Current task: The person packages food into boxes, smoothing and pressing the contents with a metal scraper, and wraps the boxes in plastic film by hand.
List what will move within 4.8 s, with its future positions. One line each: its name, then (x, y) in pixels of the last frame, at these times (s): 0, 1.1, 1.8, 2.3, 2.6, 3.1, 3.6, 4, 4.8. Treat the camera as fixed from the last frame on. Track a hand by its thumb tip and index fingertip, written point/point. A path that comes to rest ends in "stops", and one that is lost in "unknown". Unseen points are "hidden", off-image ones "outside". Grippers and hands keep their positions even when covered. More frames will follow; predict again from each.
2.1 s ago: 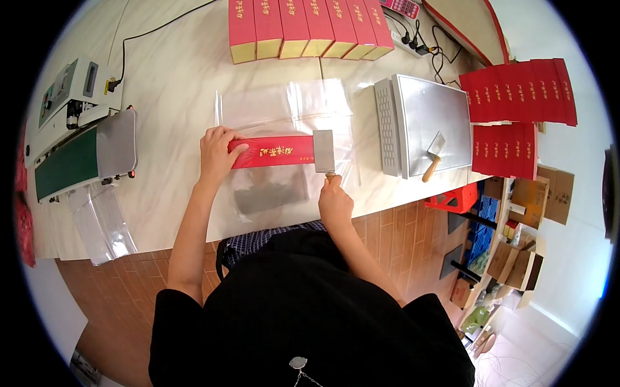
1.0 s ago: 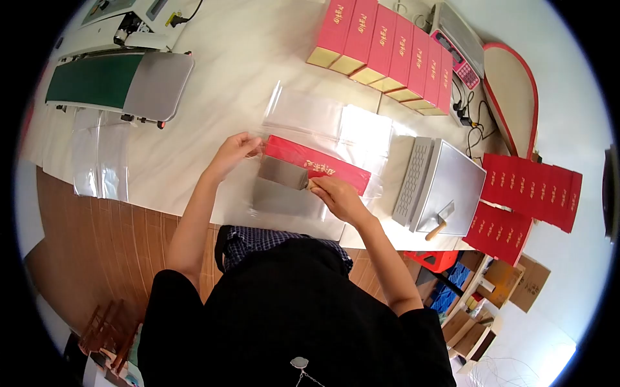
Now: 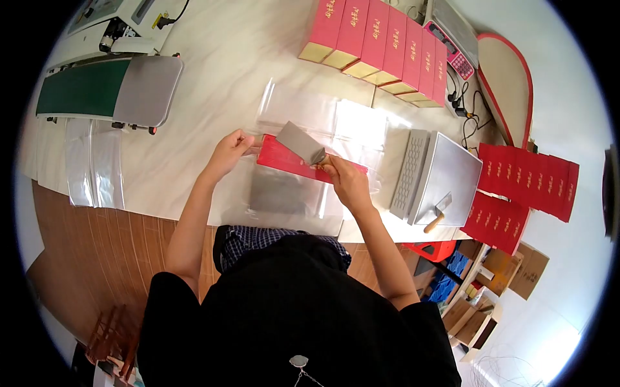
red and gold box in clear film: (308, 164) (308, 164) (308, 164) (308, 164) (312, 164) (311, 165) (310, 161) (311, 159) (333, 192)
metal scraper with wooden handle: (310, 151) (259, 151) (445, 177) (443, 184) stops
left hand: (251, 137)/(249, 144) (245, 135)/(251, 143) (258, 145)/(256, 143) (252, 139)/(252, 137) (256, 141)/(253, 145) (258, 142)/(253, 148) (206, 139)/(209, 141) (230, 162)/(240, 162) (297, 193)/(303, 153)
right hand: (327, 166)/(327, 162) (256, 172)/(265, 176) (443, 184)/(435, 186) (408, 180)/(418, 176) (364, 177)/(358, 176) (366, 177)/(360, 179) (390, 176)/(391, 175) (297, 172)/(303, 143) (379, 210)/(404, 193)

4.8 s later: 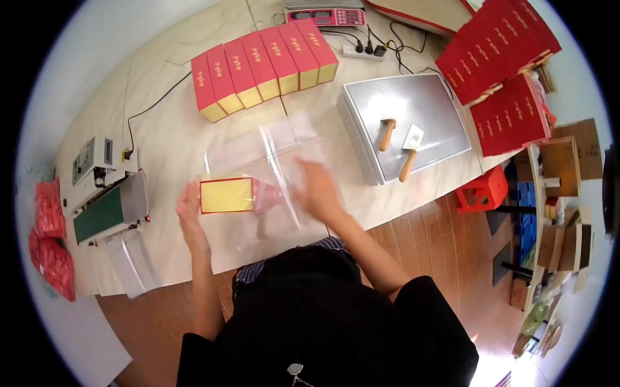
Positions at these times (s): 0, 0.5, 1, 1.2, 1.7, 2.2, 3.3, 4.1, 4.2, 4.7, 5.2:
metal scraper with wooden handle: (412, 149) (411, 145) (351, 149) (310, 165) (290, 193) (272, 198) (264, 200) (261, 198) (259, 195) (251, 186) (252, 189)
left hand: (178, 205)/(190, 182) (245, 189)/(237, 191) (257, 193)/(245, 194) (255, 194)/(246, 195) (233, 194)/(226, 199) (227, 202)/(220, 201) (224, 200)/(220, 199) (221, 193)/(217, 193) (219, 193)/(215, 191) (225, 182)/(222, 172) (220, 198)/(219, 191)
right hand: (294, 188)/(298, 159) (403, 160)/(414, 161) (361, 163)/(364, 157) (331, 180)/(333, 171) (316, 198)/(315, 188) (294, 203)/(297, 195) (287, 209)/(294, 200) (286, 202)/(288, 194) (286, 199)/(287, 191) (274, 189)/(280, 183) (276, 190)/(284, 185)

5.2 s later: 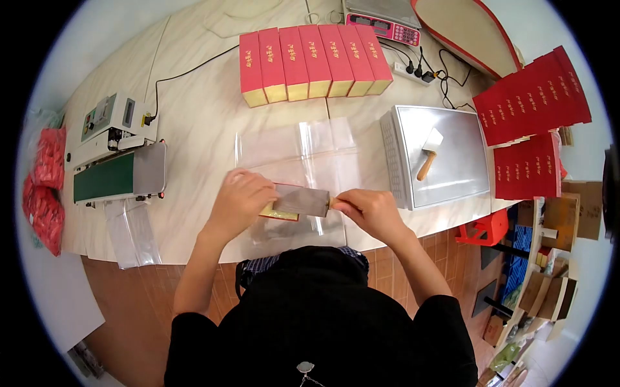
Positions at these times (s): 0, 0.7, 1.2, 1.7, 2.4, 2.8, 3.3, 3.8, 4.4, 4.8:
red and gold box in clear film: (274, 199) (272, 192) (335, 196) (348, 211) (287, 213) (253, 208) (256, 206) (262, 201) stops
metal scraper with wooden handle: (430, 153) (430, 153) (430, 153) (430, 153) (430, 153) (430, 153) (427, 154) (428, 145) (320, 211) (306, 209)
metal scraper with wooden handle: (314, 202) (450, 187) (443, 185) stops
left hand: (268, 201)/(269, 192) (267, 210)/(249, 172) (339, 221)/(308, 193) (320, 194)/(316, 164) (251, 221)/(262, 187) (209, 217)/(222, 193) (230, 199)/(233, 197) (283, 205)/(271, 200) (263, 201)/(258, 201) (248, 190)/(241, 188)
right hand: (335, 207)/(341, 202) (450, 192)/(449, 194) (337, 221)/(358, 192) (333, 230)/(373, 215) (295, 234)/(310, 203) (272, 224)/(271, 189) (416, 160)/(429, 155) (428, 159)/(433, 164) (352, 218)/(351, 207) (334, 218)/(333, 209)

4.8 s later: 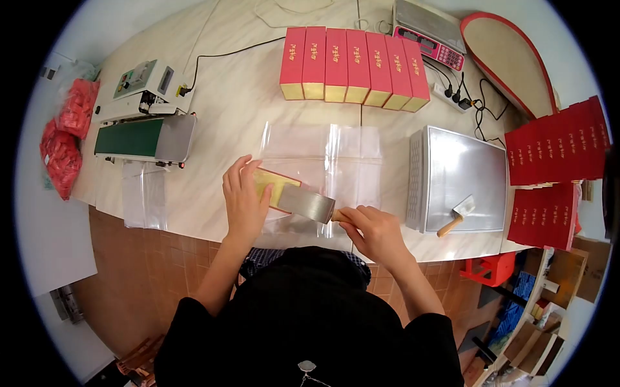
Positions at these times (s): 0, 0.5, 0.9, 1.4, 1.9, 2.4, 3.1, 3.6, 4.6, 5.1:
red and gold box in clear film: (274, 190) (269, 189) (269, 188) (267, 188) (262, 189) (268, 189) (267, 187) (269, 191) (264, 187) (263, 182)
metal scraper with wooden handle: (319, 208) (304, 196) (304, 195) (344, 197) (289, 189) (279, 197) (277, 200) (328, 214) (287, 200) (304, 211)
left hand: (267, 178)/(261, 174) (264, 190)/(265, 188) (264, 192)/(265, 189) (260, 194)/(258, 190) (233, 196)/(238, 184) (265, 213)/(269, 198) (270, 193)/(267, 194) (272, 190)/(268, 188) (222, 175)/(246, 155) (220, 164)/(249, 147)
right hand: (344, 223)/(345, 214) (327, 209)/(330, 201) (329, 209)/(329, 199) (366, 214)/(367, 200) (315, 206)/(313, 192) (306, 210)/(300, 196) (305, 210)/(300, 199) (360, 221)/(355, 208) (321, 215)/(316, 199) (340, 228)/(336, 211)

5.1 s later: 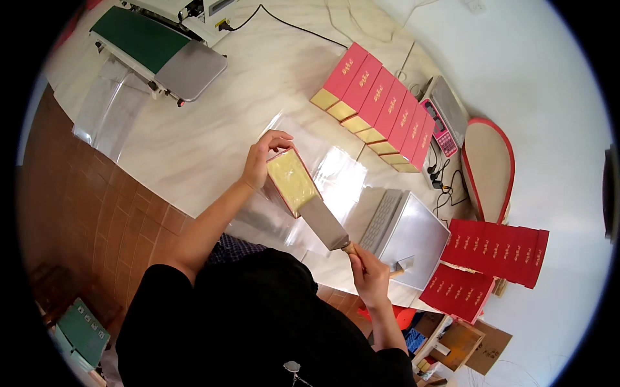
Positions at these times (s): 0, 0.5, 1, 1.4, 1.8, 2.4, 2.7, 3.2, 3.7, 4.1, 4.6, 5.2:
red and gold box in clear film: (292, 183) (290, 183) (290, 182) (291, 182) (293, 182) (298, 184) (296, 185) (302, 182) (284, 179) (302, 202) (292, 204) (305, 201)
metal scraper with wooden handle: (331, 232) (303, 194) (303, 194) (303, 193) (304, 193) (406, 227) (405, 238) stops
left hand: (262, 141)/(288, 138) (257, 137)/(295, 145) (256, 137)/(285, 145) (257, 138)/(282, 147) (260, 138)/(283, 146) (297, 173)/(293, 144) (298, 190)/(287, 140) (238, 170)/(234, 161) (225, 154)/(267, 160) (294, 216)/(289, 162) (293, 191)/(292, 150) (273, 148)/(267, 145)
right hand: (349, 256)/(352, 241) (315, 218)/(319, 205) (317, 220)/(321, 207) (315, 219)/(321, 206) (316, 220)/(322, 209) (406, 240)/(398, 242) (399, 248)/(401, 249) (289, 189)/(323, 165) (309, 236)/(357, 202) (288, 222)/(316, 196) (310, 211)/(330, 198) (330, 216)/(334, 214)

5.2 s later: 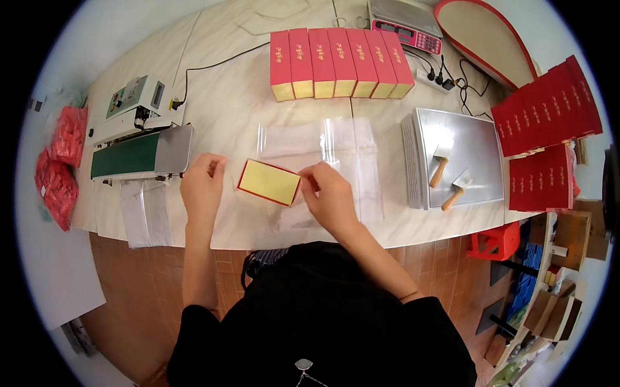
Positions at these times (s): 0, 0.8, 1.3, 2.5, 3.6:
red and gold box in clear film: (269, 183) (295, 188) (292, 185) (272, 183) (272, 181)
metal scraper with wooden handle: (459, 189) (459, 189) (461, 186) (330, 203) (304, 201)
left hand: (225, 162)/(222, 163) (289, 184)/(283, 185) (307, 188)/(292, 193) (280, 182)/(271, 184) (269, 211)/(273, 193)
right hand: (303, 181)/(304, 177) (455, 199)/(456, 199) (452, 189)/(455, 201) (351, 218)/(355, 212) (324, 214)/(327, 208)

